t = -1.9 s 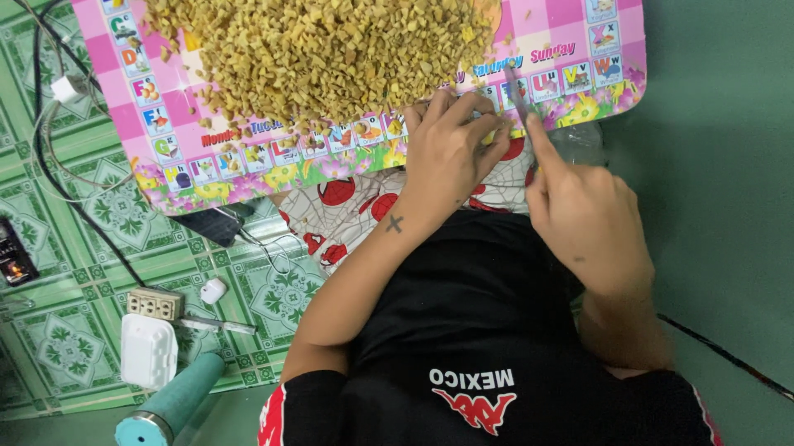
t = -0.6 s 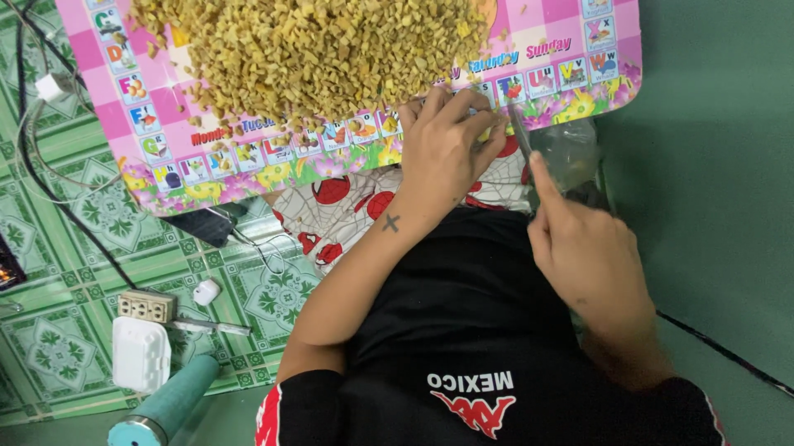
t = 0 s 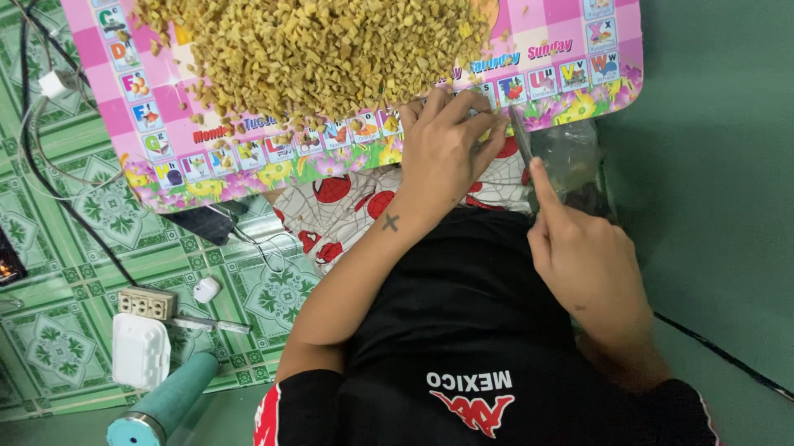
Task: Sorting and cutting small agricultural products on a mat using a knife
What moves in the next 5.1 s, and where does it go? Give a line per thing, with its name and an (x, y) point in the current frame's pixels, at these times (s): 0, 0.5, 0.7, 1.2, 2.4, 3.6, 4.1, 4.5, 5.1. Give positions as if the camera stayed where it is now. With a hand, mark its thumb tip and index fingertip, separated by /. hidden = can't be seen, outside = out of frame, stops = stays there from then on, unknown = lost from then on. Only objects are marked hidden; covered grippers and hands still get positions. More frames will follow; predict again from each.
yellow-handled knife: (527, 152) (519, 114) (526, 149) (519, 120) (524, 134) (529, 135) (544, 141) (528, 141) (498, 140)
left hand: (502, 121)/(494, 123) (502, 123)/(496, 120) (500, 121)/(492, 122) (501, 120)/(492, 125) (502, 127)/(496, 122) (493, 120)/(484, 116) (469, 101)/(468, 68) (220, 102)/(213, 78) (172, 33)/outside
right hand: (546, 227)/(540, 162) (535, 184)/(531, 122) (545, 224)/(540, 160) (537, 189)/(531, 126) (541, 212)/(538, 144) (542, 192)/(544, 126) (552, 187)/(559, 124) (536, 187)/(546, 121) (517, 181)/(508, 130)

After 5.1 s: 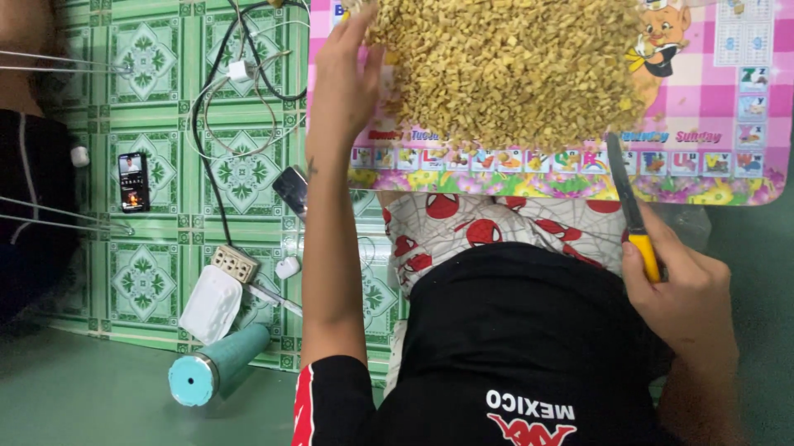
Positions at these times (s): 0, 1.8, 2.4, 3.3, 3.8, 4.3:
yellow-handled knife: (631, 208) (692, 206) (693, 219) (665, 192) (677, 184) (655, 193)
right hand: (639, 249)/(646, 202) (690, 247)/(705, 208) (695, 276)/(712, 212) (675, 261)/(680, 199) (692, 250)/(699, 185) (661, 261)/(666, 203)

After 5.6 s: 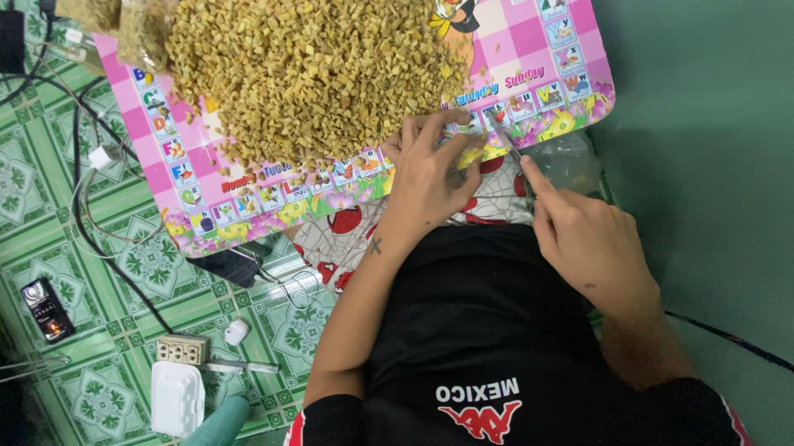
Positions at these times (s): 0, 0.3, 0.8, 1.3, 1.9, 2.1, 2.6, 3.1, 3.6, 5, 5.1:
yellow-handled knife: (516, 152) (515, 155) (503, 147) (515, 179) (513, 172) (507, 161) (514, 180) (502, 147) (495, 136) (489, 124) (493, 133)
left hand: (477, 164)/(479, 144) (481, 153)/(480, 144) (481, 150)/(479, 142) (484, 147)/(476, 144) (485, 146)/(477, 142) (483, 148)/(478, 141) (483, 146)/(477, 142) (486, 146)/(477, 145) (484, 147)/(477, 141) stops
right hand: (548, 209)/(534, 157) (546, 211)/(532, 161) (533, 209)/(517, 152) (543, 239)/(531, 184) (538, 232)/(526, 177) (535, 221)/(522, 167) (538, 239)/(526, 184) (524, 214)/(515, 155) (516, 198)/(509, 140) (507, 187)/(504, 127) (509, 197)/(508, 139)

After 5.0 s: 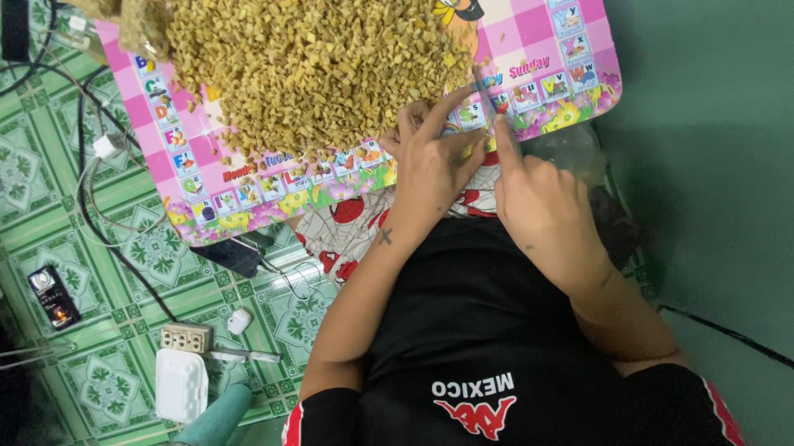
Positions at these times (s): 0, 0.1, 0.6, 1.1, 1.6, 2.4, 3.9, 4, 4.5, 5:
yellow-handled knife: (493, 115) (496, 124) (518, 173) (511, 147) (496, 123) (501, 139) (499, 139) (492, 123) (505, 159) (490, 121)
right hand: (510, 180)/(507, 118) (511, 190)/(511, 130) (541, 237)/(533, 181) (531, 225)/(524, 158) (514, 193)/(501, 127) (514, 212)/(505, 146) (515, 209)/(504, 146) (509, 190)/(497, 128) (525, 227)/(512, 165) (503, 183)/(494, 124)

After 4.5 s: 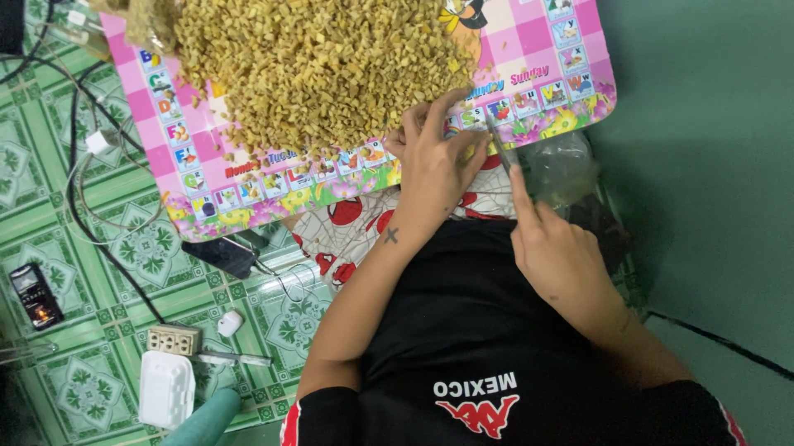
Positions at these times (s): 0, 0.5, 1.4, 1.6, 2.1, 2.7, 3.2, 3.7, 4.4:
yellow-handled knife: (506, 160) (493, 123) (494, 132) (505, 151) (516, 149) (503, 150) (497, 159) (493, 168) (512, 187)
left hand: (486, 139)/(482, 140) (486, 143)/(484, 142) (482, 142)/(480, 143) (481, 141)/(480, 141) (478, 146)/(499, 122) (401, 132)/(396, 78) (474, 140)/(480, 118) (363, 130)/(360, 111) (243, 74)/(237, 52)
right hand: (525, 227)/(513, 166) (504, 184)/(496, 126) (509, 193)/(494, 138) (527, 203)/(505, 155) (535, 182)/(505, 164) (525, 193)/(500, 156) (490, 173)/(481, 141) (515, 198)/(509, 166) (521, 213)/(534, 184)

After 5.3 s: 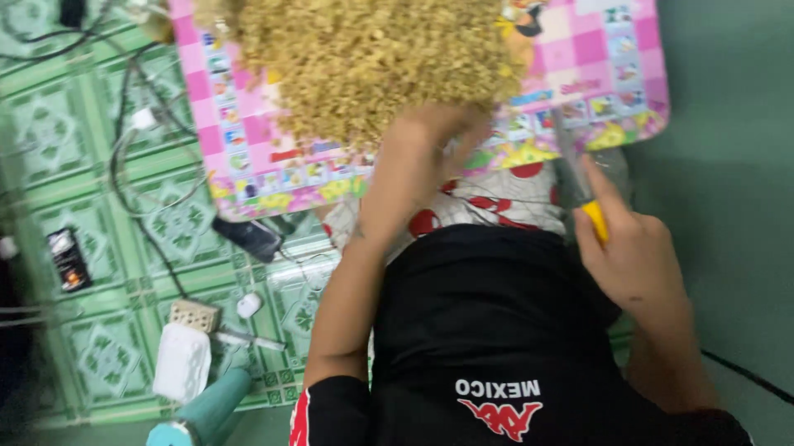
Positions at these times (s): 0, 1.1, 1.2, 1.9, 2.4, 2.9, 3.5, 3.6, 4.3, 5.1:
yellow-handled knife: (579, 177) (569, 175) (568, 168) (561, 153) (558, 137) (565, 168) (566, 186) (563, 167) (561, 173) (556, 131)
left hand: (478, 134)/(475, 125) (542, 148)/(538, 138) (544, 149)/(543, 138) (538, 140)/(536, 127) (542, 143)/(536, 135) (542, 142)/(536, 137) (541, 141)/(535, 137) (540, 142)/(534, 139) (539, 141)/(529, 142) (539, 145)/(539, 127)
right hand: (585, 219)/(595, 159) (597, 240)/(590, 181) (591, 237)/(585, 175) (578, 222)/(576, 159) (571, 207)/(575, 139) (580, 235)/(580, 172) (579, 257)/(580, 191) (575, 234)/(578, 173) (576, 241)/(577, 177) (565, 198)/(570, 135)

